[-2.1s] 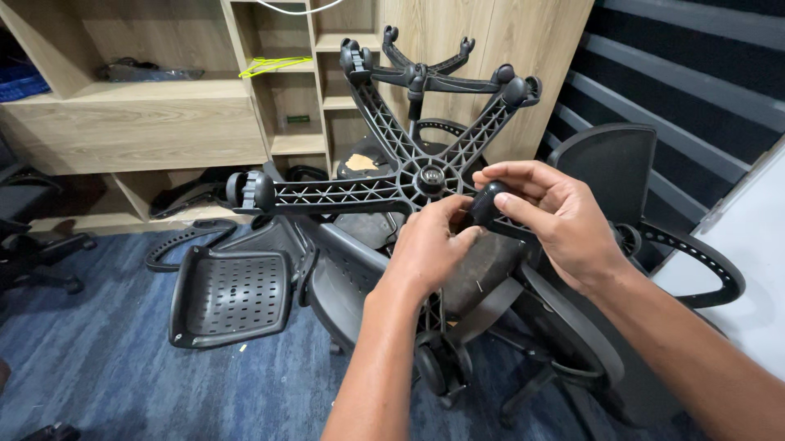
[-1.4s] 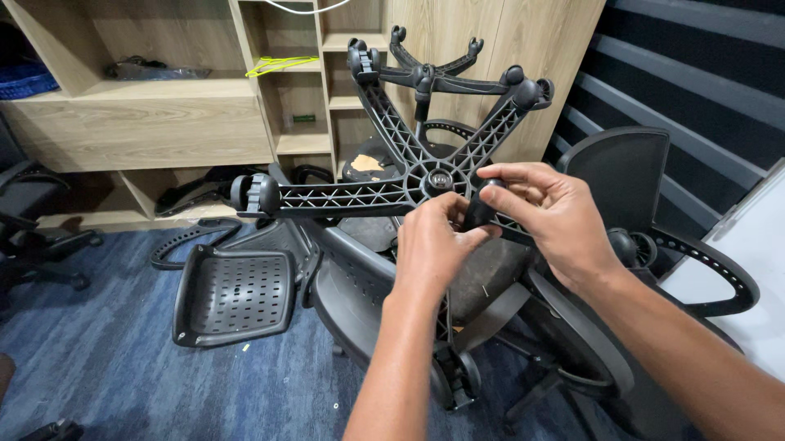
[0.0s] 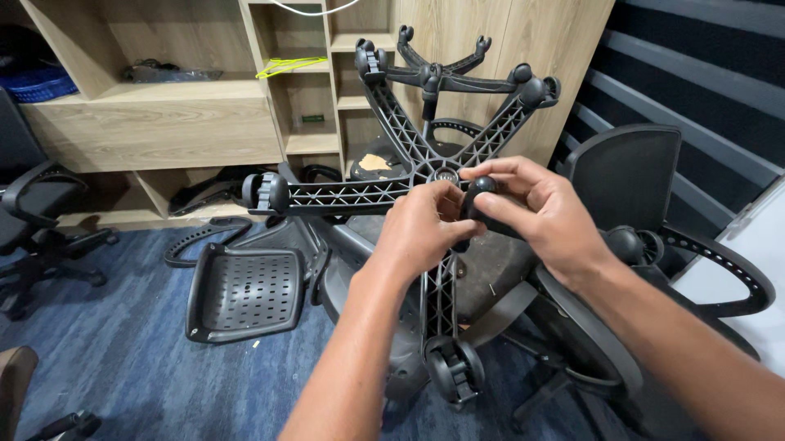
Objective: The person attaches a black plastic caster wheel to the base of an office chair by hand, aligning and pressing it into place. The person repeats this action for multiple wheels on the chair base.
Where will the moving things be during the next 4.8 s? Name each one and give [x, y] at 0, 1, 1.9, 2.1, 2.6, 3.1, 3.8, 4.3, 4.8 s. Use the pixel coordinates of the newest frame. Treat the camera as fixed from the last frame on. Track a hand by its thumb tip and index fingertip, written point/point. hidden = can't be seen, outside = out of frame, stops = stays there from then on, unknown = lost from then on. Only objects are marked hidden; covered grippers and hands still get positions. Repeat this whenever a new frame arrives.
black-handled screwdriver: [475, 205] [450, 238] [448, 237] [451, 239] [455, 230] [447, 222] stops
left hand: [480, 233]/[460, 211] [443, 248]/[469, 223] [448, 237]/[467, 226] [461, 228]/[455, 213] [482, 205]/[471, 194] [458, 207]/[447, 187] [450, 216]/[457, 197] [455, 215]/[466, 201] [456, 220]/[465, 199]
right hand: [482, 204]/[472, 173] [455, 265]/[434, 236] [459, 259]/[452, 230] [448, 267]/[435, 234] [450, 262]/[441, 237] [442, 251]/[431, 221] [451, 251]/[435, 229] [450, 249]/[434, 224] [456, 251]/[439, 229]

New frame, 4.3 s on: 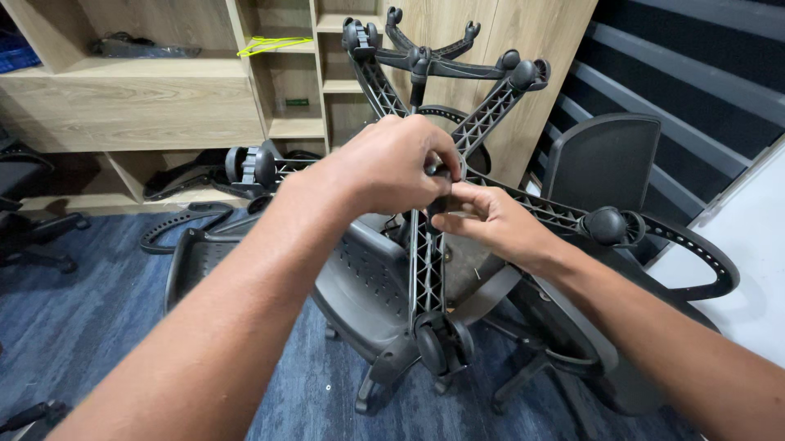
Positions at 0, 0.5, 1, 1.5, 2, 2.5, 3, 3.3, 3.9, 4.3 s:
black-handled screwdriver: [438, 194] [440, 195] [439, 191] [437, 187] [434, 184] [438, 192] [456, 193] [515, 174] [623, 166] [604, 174]
left hand: [443, 188]/[454, 174] [444, 193]/[453, 172] [442, 195]/[455, 172] [438, 192]/[453, 170] [460, 175]/[449, 152] [470, 180]/[467, 147] [483, 188]/[444, 174] [533, 173]/[505, 144] [632, 166]/[633, 126] [608, 167]/[634, 143]
right hand: [436, 224]/[421, 199] [442, 226]/[425, 204] [444, 221]/[426, 197] [443, 215]/[430, 194] [429, 215]/[426, 188] [419, 221]/[421, 191] [432, 224]/[432, 210] [475, 206]/[477, 188] [586, 194]/[596, 173] [573, 204]/[581, 186]

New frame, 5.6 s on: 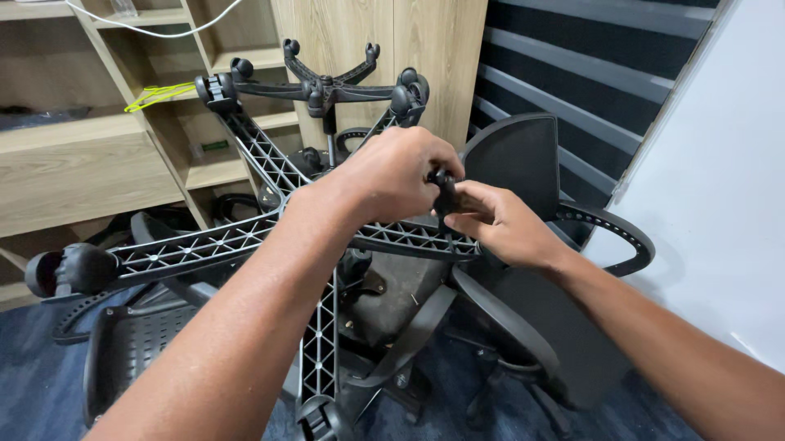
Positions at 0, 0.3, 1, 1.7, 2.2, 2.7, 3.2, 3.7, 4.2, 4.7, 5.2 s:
black-handled screwdriver: [443, 196] [457, 196] [459, 184] [449, 189] [453, 193] [448, 202] [439, 201] [436, 199] [434, 195] [433, 189] [429, 192]
left hand: [432, 189]/[454, 179] [469, 184]/[462, 167] [455, 183]/[477, 174] [454, 172]/[441, 167] [456, 181]/[445, 172] [453, 192]/[437, 182] [436, 190]/[436, 184] [436, 186]/[440, 179] [426, 183]/[442, 175] [428, 177]/[435, 169] [425, 182]/[427, 172]
right hand: [446, 221]/[434, 200] [448, 223]/[442, 201] [450, 217]/[444, 195] [441, 224]/[434, 200] [447, 226]/[444, 195] [457, 232]/[446, 204] [441, 223]/[437, 197] [438, 221]/[438, 196] [433, 221]/[434, 195] [433, 212]/[432, 189] [432, 213]/[432, 191]

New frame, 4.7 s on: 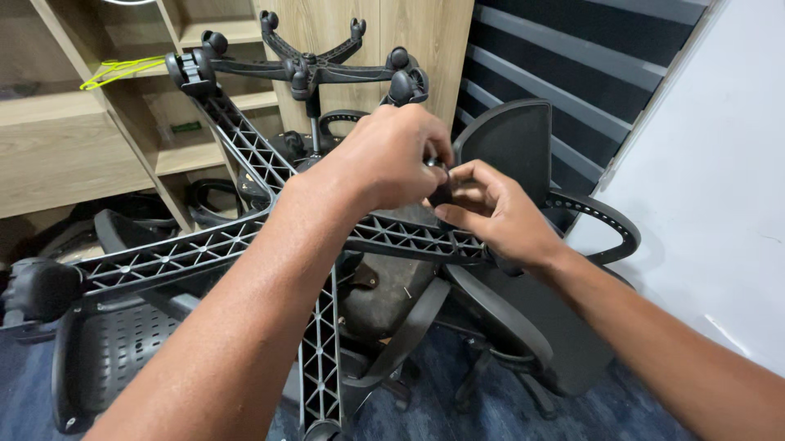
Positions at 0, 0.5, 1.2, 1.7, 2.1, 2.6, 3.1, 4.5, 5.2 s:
black-handled screwdriver: [439, 187] [434, 190] [459, 191] [453, 198] [453, 193] [448, 192] [427, 195] [410, 195] [404, 200]
left hand: [435, 175]/[441, 166] [432, 180]/[434, 169] [480, 180]/[448, 167] [451, 216]/[455, 183] [480, 198]/[436, 176] [472, 187]/[426, 180] [440, 205]/[396, 206] [418, 183]/[390, 181] [387, 200]/[390, 179]
right hand: [440, 213]/[438, 186] [437, 212]/[435, 188] [446, 224]/[450, 201] [458, 217]/[452, 185] [452, 225]/[443, 186] [445, 228]/[441, 211] [438, 231]/[432, 197] [431, 230]/[417, 204] [422, 231]/[415, 211]

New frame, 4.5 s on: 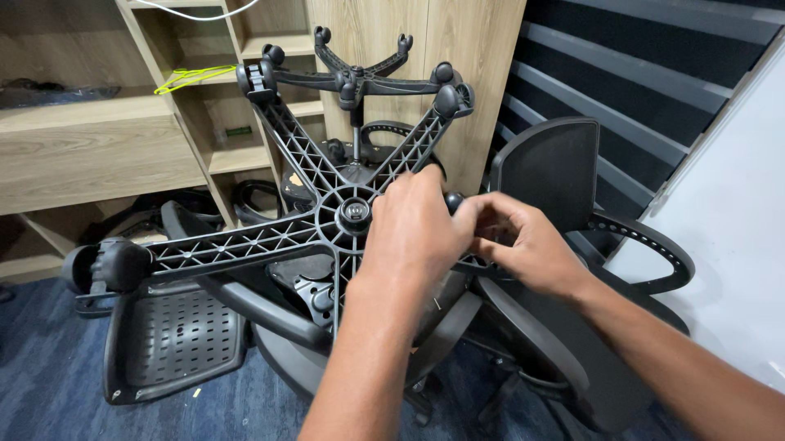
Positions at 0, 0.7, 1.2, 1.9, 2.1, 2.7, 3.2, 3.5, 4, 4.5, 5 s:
black-handled screwdriver: [454, 211] [447, 215] [444, 201] [441, 223] [450, 223] [448, 217] [449, 216] stops
left hand: [464, 200]/[436, 196] [432, 214]/[436, 194] [448, 197]/[423, 189] [445, 228]/[437, 199] [459, 219]/[429, 215] [463, 223]/[439, 201] [448, 215]/[443, 195] [463, 201]/[425, 199] [457, 205]/[423, 189] [467, 201]/[432, 200] [456, 209]/[427, 195]
right hand: [471, 246]/[459, 220] [462, 246]/[457, 227] [467, 233]/[464, 211] [454, 248]/[449, 222] [454, 255]/[452, 240] [452, 247]/[440, 218] [466, 241]/[458, 209] [460, 240]/[458, 220] [461, 244]/[458, 220] stops

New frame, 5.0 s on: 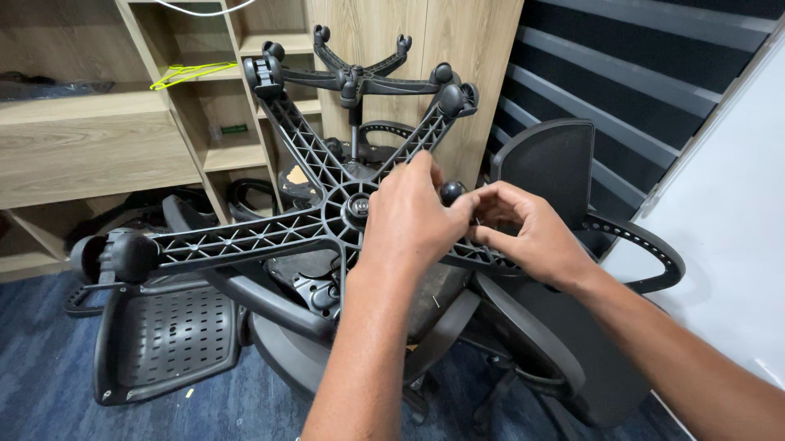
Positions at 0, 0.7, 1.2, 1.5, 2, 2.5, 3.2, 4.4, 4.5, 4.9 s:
black-handled screwdriver: [454, 201] [462, 202] [463, 201] [472, 206] [472, 204] [492, 199] [496, 193] [493, 200] [496, 204] [498, 205]
left hand: [462, 199]/[433, 186] [457, 205]/[455, 185] [471, 205]/[456, 188] [496, 202]/[464, 179] [497, 213]/[483, 182] [494, 197]/[501, 166] [519, 199]/[500, 162] [524, 201]/[486, 180] [513, 210]/[496, 191] [437, 248]/[444, 220]
right hand: [470, 234]/[462, 209] [475, 229]/[460, 206] [484, 230]/[472, 210] [483, 242]/[467, 206] [484, 237]/[475, 198] [499, 220]/[489, 188] [504, 224]/[498, 187] [486, 237]/[488, 217] [488, 238]/[485, 216] [493, 235]/[484, 199]

